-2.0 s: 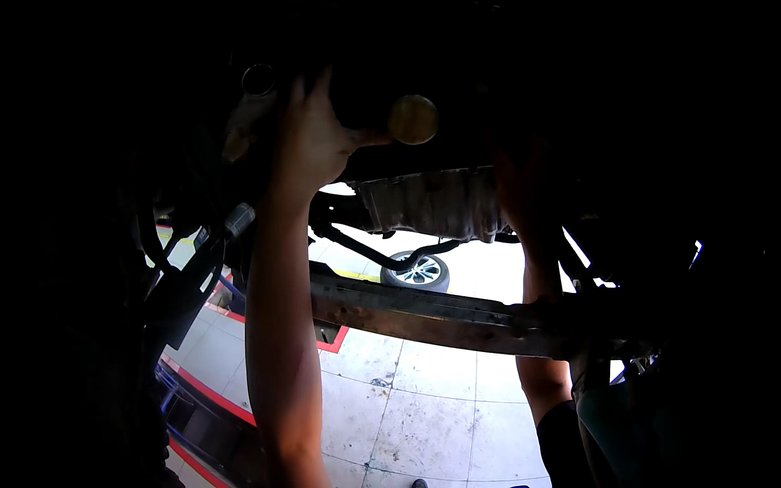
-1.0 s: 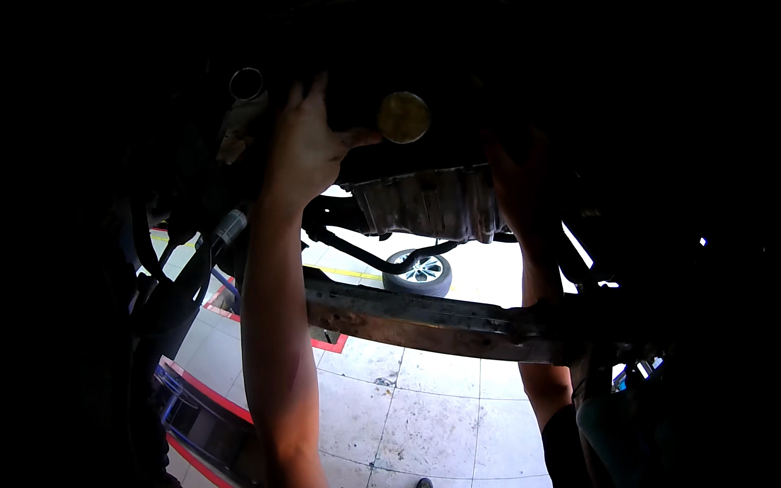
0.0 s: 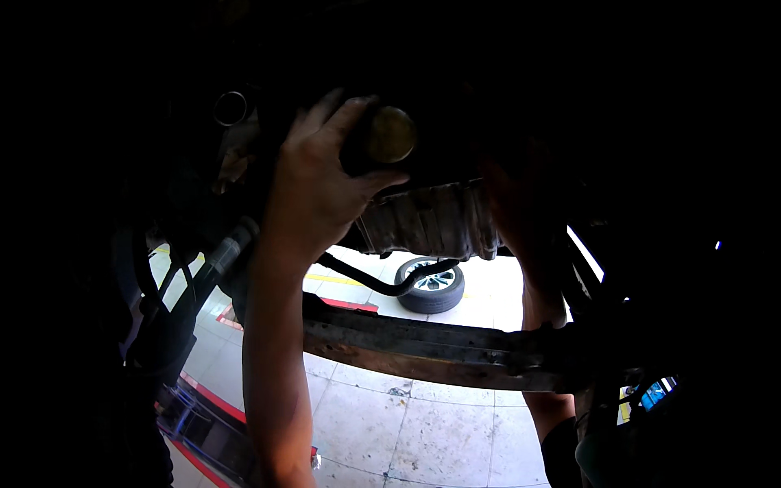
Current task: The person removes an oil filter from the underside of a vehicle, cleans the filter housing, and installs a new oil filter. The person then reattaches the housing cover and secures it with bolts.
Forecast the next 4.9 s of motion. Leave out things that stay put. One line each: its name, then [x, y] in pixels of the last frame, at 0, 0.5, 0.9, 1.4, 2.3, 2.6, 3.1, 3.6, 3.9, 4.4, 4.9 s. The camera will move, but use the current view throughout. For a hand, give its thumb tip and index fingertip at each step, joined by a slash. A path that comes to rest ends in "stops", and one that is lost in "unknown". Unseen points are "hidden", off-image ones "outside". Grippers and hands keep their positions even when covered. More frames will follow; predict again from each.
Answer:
left hand: [389, 167]/[363, 96] [342, 158]/[305, 105] [342, 154]/[302, 99] [344, 157]/[300, 105] [365, 165]/[288, 94] [374, 167]/[296, 91] [364, 162]/[295, 98] [364, 168]/[302, 98] [366, 164]/[298, 90] [368, 164]/[297, 86] [363, 164]/[298, 95]
right hand: [478, 146]/[492, 139] [473, 149]/[487, 133] [495, 147]/[494, 111] [475, 135]/[491, 113] [469, 137]/[488, 130] [473, 135]/[489, 123] [471, 133]/[482, 119] stops

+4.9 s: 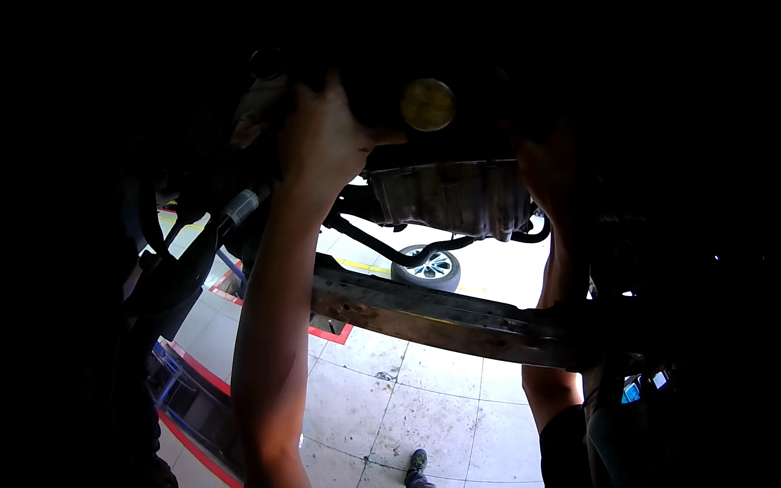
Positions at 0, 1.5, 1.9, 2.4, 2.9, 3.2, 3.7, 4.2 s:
left hand: [392, 135]/[336, 60] [381, 143]/[341, 64] [339, 144]/[324, 68] [340, 138]/[321, 62] [321, 136]/[312, 57] [331, 139]/[310, 61] [341, 137]/[321, 57] [345, 137]/[324, 66]
right hand: [503, 121]/[516, 107] [506, 124]/[540, 111] [526, 141]/[537, 125] [525, 118]/[533, 115] [523, 120]/[533, 112] [531, 106]/[539, 99] [536, 101]/[540, 97] [528, 117]/[533, 113]

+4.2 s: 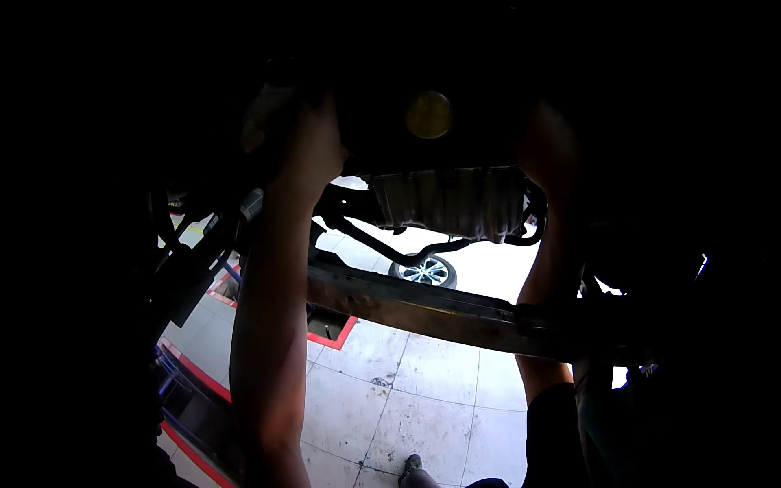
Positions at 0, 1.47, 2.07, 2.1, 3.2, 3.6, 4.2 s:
left hand: [345, 145]/[328, 76] [394, 116]/[347, 79] [436, 137]/[436, 85] [435, 136]/[434, 85] [432, 132]/[417, 84] [433, 144]/[414, 84] [411, 136]/[395, 70]
right hand: [518, 126]/[523, 123] [522, 123]/[526, 111] [517, 126]/[527, 114] [516, 123]/[526, 112] [513, 121]/[522, 116] [513, 122]/[522, 110] [399, 145]/[413, 93]

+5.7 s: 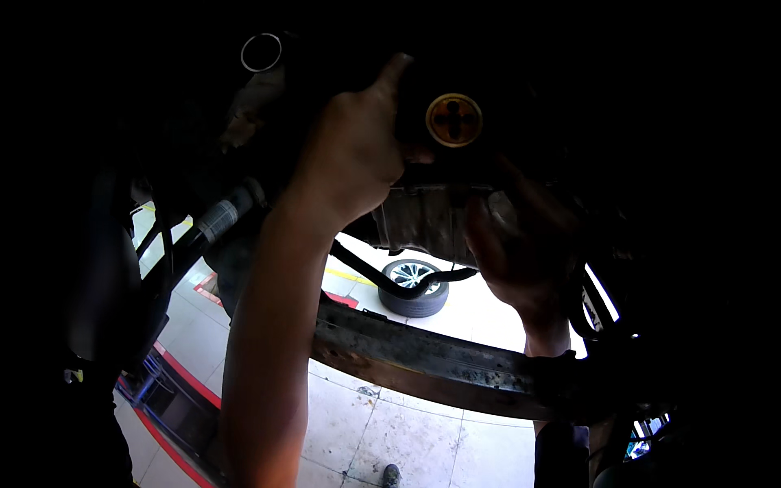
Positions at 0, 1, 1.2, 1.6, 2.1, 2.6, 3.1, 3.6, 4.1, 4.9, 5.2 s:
round translucent plastic cap: [503, 215] [512, 263] [512, 263] [516, 264] hidden hidden hidden hidden hidden hidden hidden
left hand: [415, 152]/[405, 76] [378, 254]/[365, 252] [379, 254]/[366, 251] [381, 254]/[370, 248] [322, 172]/[295, 147] [307, 101]/[297, 102] [303, 97]/[294, 94] [300, 90]/[299, 87] [298, 86]/[298, 101] [281, 84]/[276, 84] [287, 76]/[280, 82]
right hand: [474, 196]/[492, 138] [512, 255]/[512, 223] [512, 253]/[513, 221] [515, 256]/[513, 230] [559, 199]/[570, 177] [555, 170]/[570, 156] [550, 175]/[564, 156] [561, 173]/[567, 157] [552, 170]/[561, 163] [547, 172]/[569, 155] [545, 171]/[564, 151]

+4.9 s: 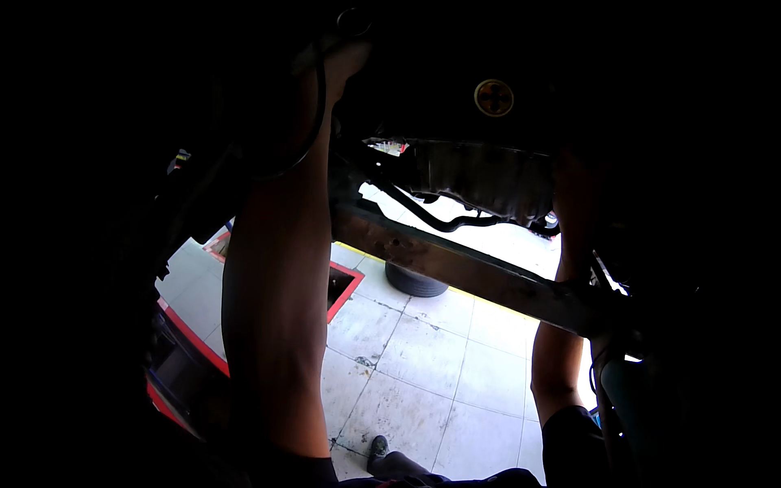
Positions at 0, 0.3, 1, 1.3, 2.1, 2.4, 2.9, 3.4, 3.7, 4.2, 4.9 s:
round translucent plastic cap: hidden hidden hidden hidden hidden hidden [560, 219] [488, 343] [478, 388] [486, 447] [534, 475]
left hand: [350, 52]/[343, 51] [361, 46]/[351, 50] [377, 40]/[364, 52] [410, 43]/[387, 38] [424, 48]/[393, 30] [424, 51]/[385, 32] [433, 129]/[408, 114] [451, 200]/[423, 223] [451, 201]/[426, 205] [451, 197]/[414, 221] [445, 233]/[435, 225]
right hand: [559, 152]/[577, 143] [557, 152]/[574, 139] [560, 151]/[581, 145] [543, 122]/[574, 107] [542, 122]/[569, 114] [535, 139]/[549, 122] [528, 191]/[540, 171] [492, 320]/[498, 311] [487, 363]/[489, 353] [500, 422]/[504, 414] [552, 449]/[553, 443]

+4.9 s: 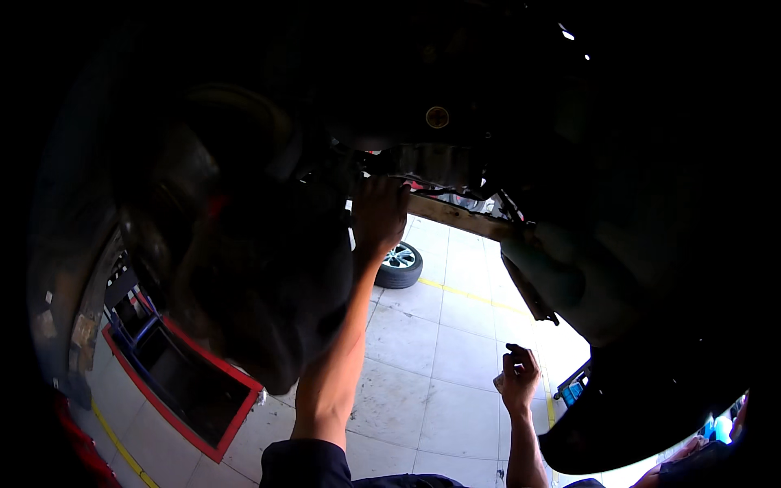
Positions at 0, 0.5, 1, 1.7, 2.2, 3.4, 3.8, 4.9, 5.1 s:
round translucent plastic cap: [500, 383] [576, 380] [603, 412] [619, 386] [639, 386] hidden hidden hidden hidden
small metal bolts: hidden hidden hidden [451, 360] hidden [516, 380] [521, 436] outside hidden
left hand: [409, 191]/[403, 188] [361, 297]/[350, 301] [351, 465]/[338, 473] [456, 354]/[450, 359] [492, 355]/[485, 360] [519, 374]/[511, 382] [521, 425]/[514, 436] outside outside
right hand: [510, 358]/[510, 353] [597, 361]/[589, 354] [620, 400]/[615, 393] [631, 380]/[626, 377] [650, 386]/[648, 383] [632, 339]/[635, 337] [629, 335]/[632, 334] [470, 339]/[465, 336] [419, 351]/[417, 348]

